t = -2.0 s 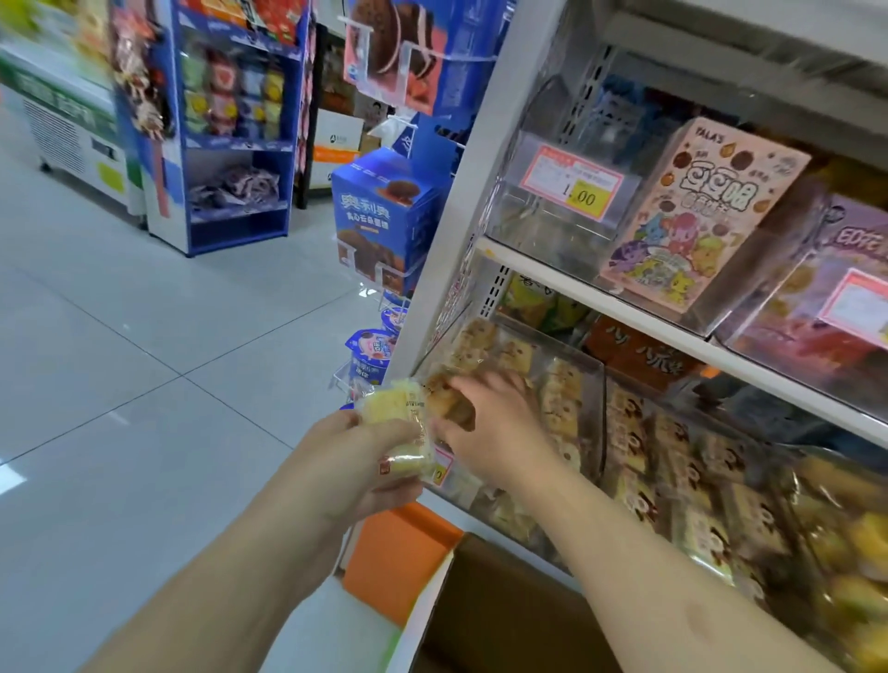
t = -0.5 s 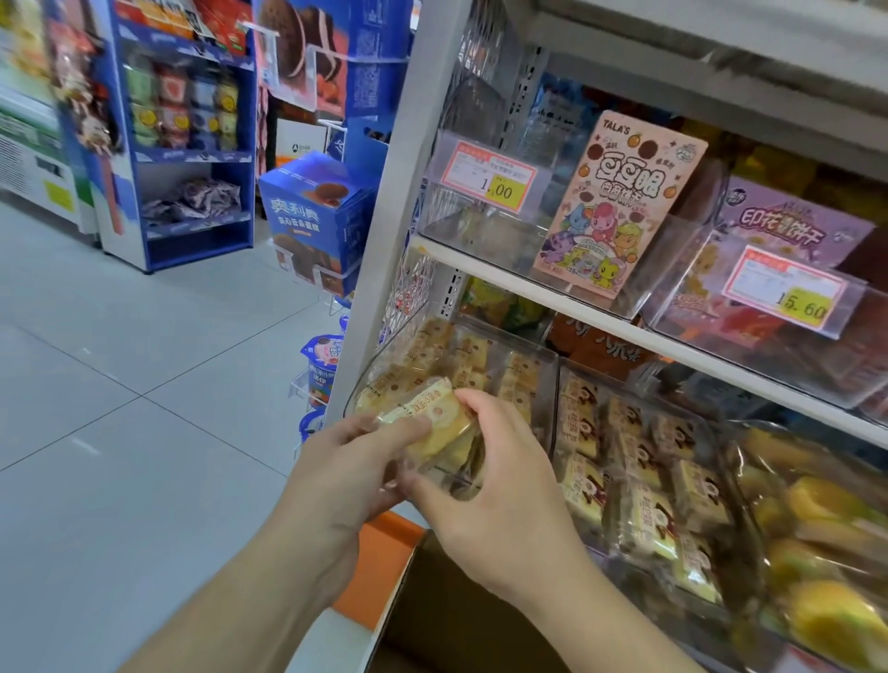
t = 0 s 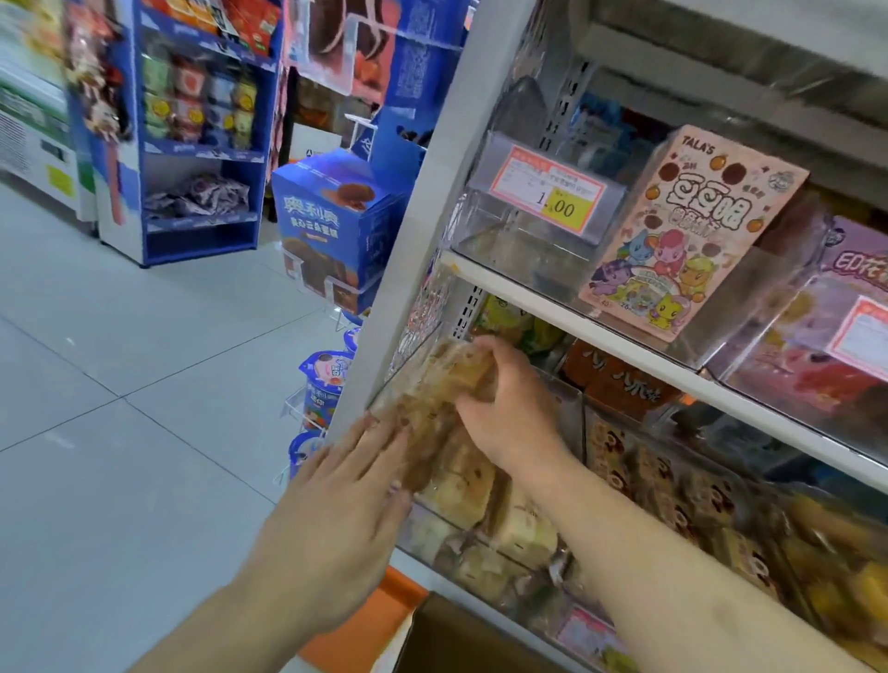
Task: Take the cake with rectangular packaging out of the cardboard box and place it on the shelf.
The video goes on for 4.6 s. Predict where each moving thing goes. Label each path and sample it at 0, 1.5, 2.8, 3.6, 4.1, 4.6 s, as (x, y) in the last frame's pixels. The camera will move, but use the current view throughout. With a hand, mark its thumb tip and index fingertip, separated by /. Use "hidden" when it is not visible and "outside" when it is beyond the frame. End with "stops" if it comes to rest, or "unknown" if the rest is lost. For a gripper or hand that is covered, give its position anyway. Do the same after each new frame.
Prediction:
pale yellow wrapped cake: (458, 372) (445, 342) stops
left hand: (408, 477)/(421, 409) outside outside outside outside outside
right hand: (458, 390)/(471, 338) outside outside outside outside outside

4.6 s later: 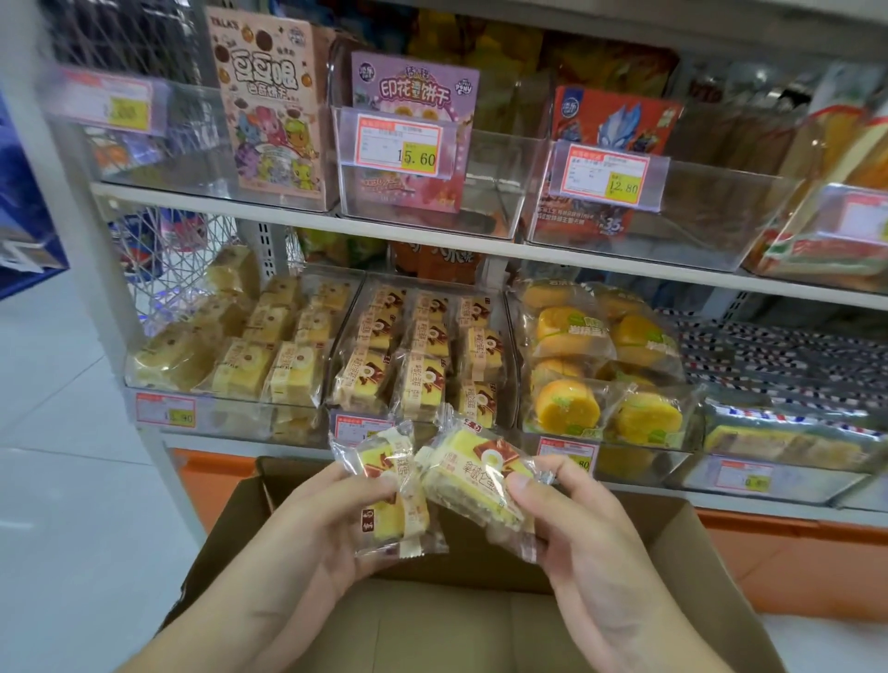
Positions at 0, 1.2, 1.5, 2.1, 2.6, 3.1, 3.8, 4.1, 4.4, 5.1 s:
yellow cake in red-printed wrapper: (479, 479) (437, 473) (441, 477) (466, 396) (470, 393) (482, 395) stops
yellow cake in red-printed wrapper: (388, 491) (371, 487) (370, 474) (365, 471) (380, 477) (386, 462) (403, 441) (403, 389) (383, 293) (383, 291)
left hand: (412, 501)/(406, 460) (419, 475)/(418, 463) (434, 485)/(416, 451) (393, 466)/(385, 457) (394, 487)/(392, 461) (397, 474)/(384, 447) (398, 446)/(390, 427) (356, 371)/(361, 352) (337, 384)/(329, 330) (336, 391)/(332, 331)
right hand: (505, 489)/(502, 475) (449, 478)/(472, 499) (420, 555)/(419, 395) (457, 435)/(465, 363) (462, 417)/(472, 377) (482, 432)/(453, 351) (402, 492)/(406, 376) (394, 436)/(398, 343) (376, 311)/(386, 260) (363, 316)/(370, 271)

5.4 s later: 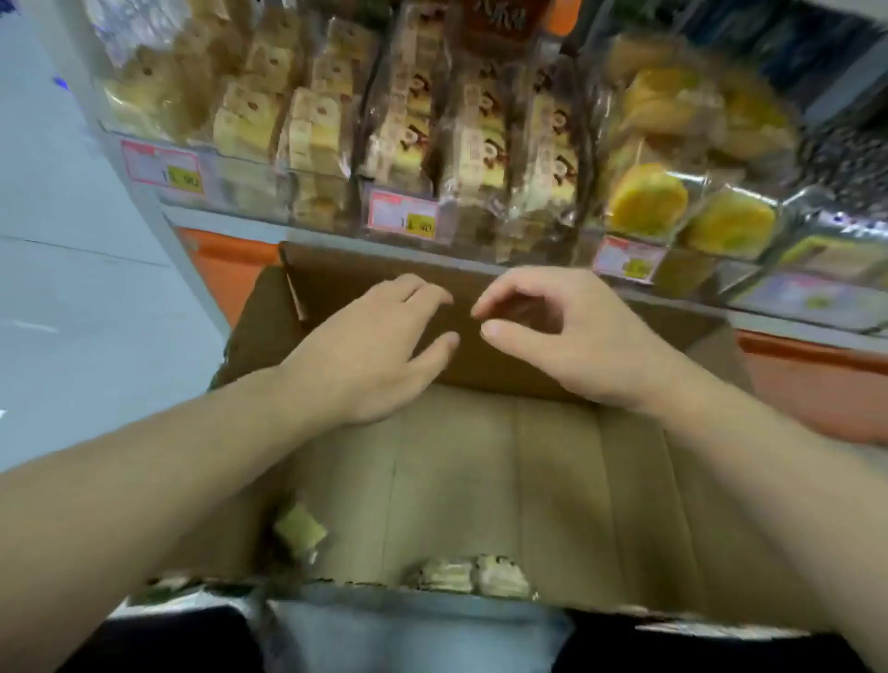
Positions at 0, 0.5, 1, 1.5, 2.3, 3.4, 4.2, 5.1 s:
yellow cake in red-printed wrapper: (502, 577) (505, 569) (511, 540) (575, 321) (588, 225) (517, 236) (483, 19) (484, 47)
yellow cake in red-printed wrapper: (444, 574) (452, 570) (444, 539) (503, 310) (492, 233) (454, 184) (367, 119) (419, 110)
left hand: (461, 333)/(454, 294) (460, 563)/(471, 522) (435, 540)/(447, 527) (460, 319)/(474, 298) (480, 221)/(464, 232) (497, 203)/(458, 196) (397, 152)/(355, 115) (435, 78)/(436, 121)
right hand: (483, 325)/(478, 316) (514, 577)/(484, 535) (520, 560)/(514, 526) (520, 345)/(558, 317) (518, 299)/(560, 222) (492, 315)/(521, 181) (474, 43)/outside (452, 148)/(409, 32)

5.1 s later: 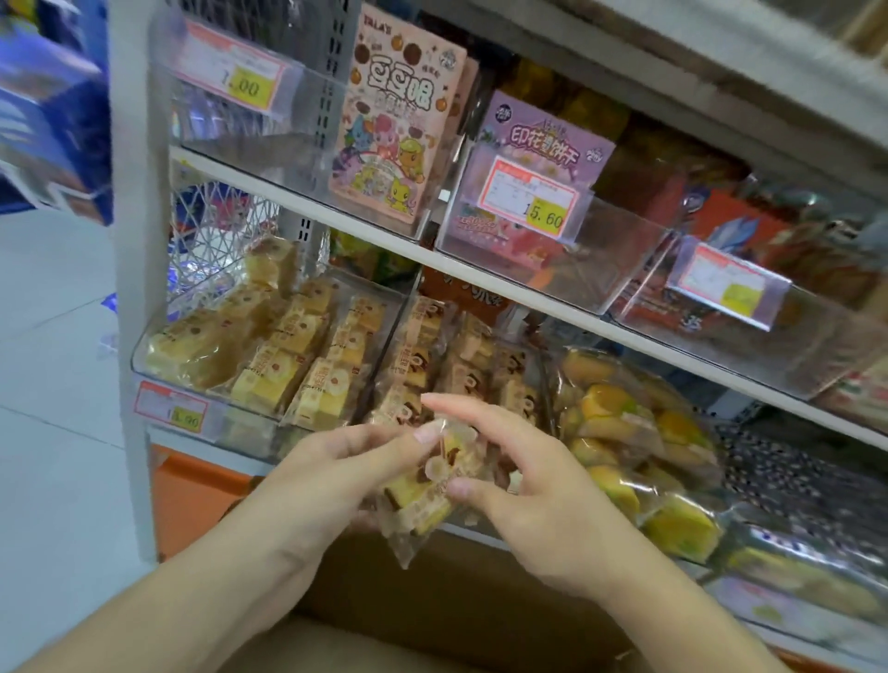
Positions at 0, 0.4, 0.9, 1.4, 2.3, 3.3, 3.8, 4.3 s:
yellow cake in red-printed wrapper: (430, 482) (437, 448) (497, 386) (509, 356) (519, 355) stops
left hand: (443, 437)/(435, 443) (423, 422)/(411, 425) (433, 432)/(428, 374) (402, 474)/(394, 432) (319, 594)/(335, 518) outside/(235, 596) outside outside
right hand: (447, 475)/(427, 393) (458, 511)/(490, 386) (490, 414)/(500, 346) (507, 371)/(510, 331) (393, 646)/(394, 572) outside outside outside/(520, 617)

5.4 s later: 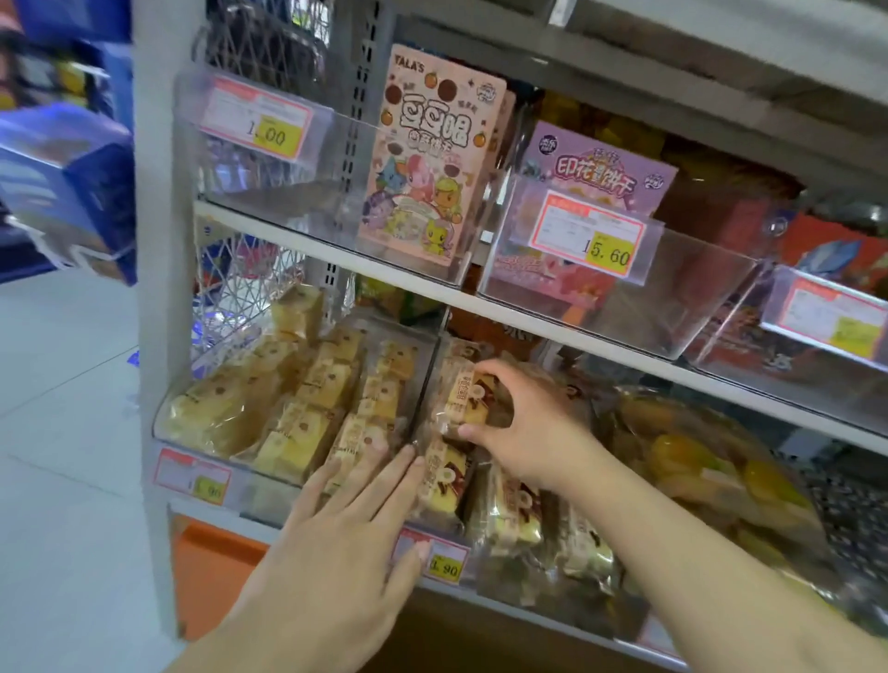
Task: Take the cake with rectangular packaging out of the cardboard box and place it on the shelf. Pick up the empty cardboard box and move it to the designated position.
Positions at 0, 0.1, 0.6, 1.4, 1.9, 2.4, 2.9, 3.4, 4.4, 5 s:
open brown cardboard box: (465, 649) (465, 649) (465, 649) (465, 649) outside outside outside hidden hidden outside
left hand: (429, 550)/(419, 488) (428, 554)/(421, 486) (450, 552)/(452, 453) outside/(207, 620) outside/(246, 618) outside/(208, 597) outside unknown
right hand: (457, 422)/(472, 358) (453, 419)/(463, 360) (471, 435)/(478, 359) outside outside outside outside outside outside outside

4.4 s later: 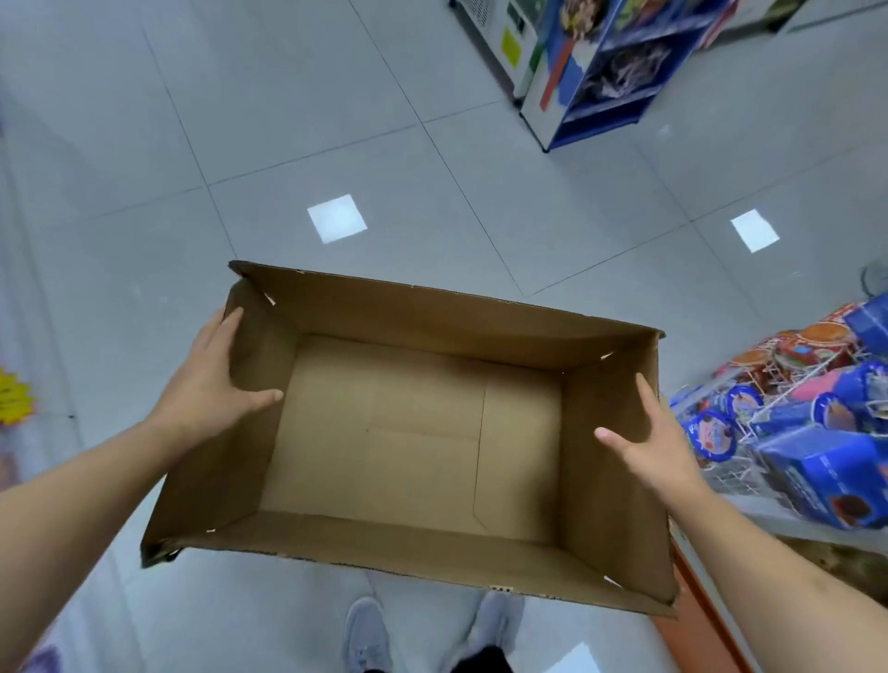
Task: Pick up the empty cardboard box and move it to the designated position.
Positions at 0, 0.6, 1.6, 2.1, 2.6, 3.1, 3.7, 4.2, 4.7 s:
open brown cardboard box: (416, 437) (511, 204) (792, 49) outside outside outside outside outside (802, 17)
left hand: (285, 392)/(235, 305) (376, 205)/(338, 126) (641, 60)/(638, 1) (755, 15)/outside outside outside outside (788, 2)/outside (745, 17)/outside
right hand: (597, 429)/(641, 373) (640, 259)/(680, 219) (834, 193)/outside outside outside outside outside outside outside

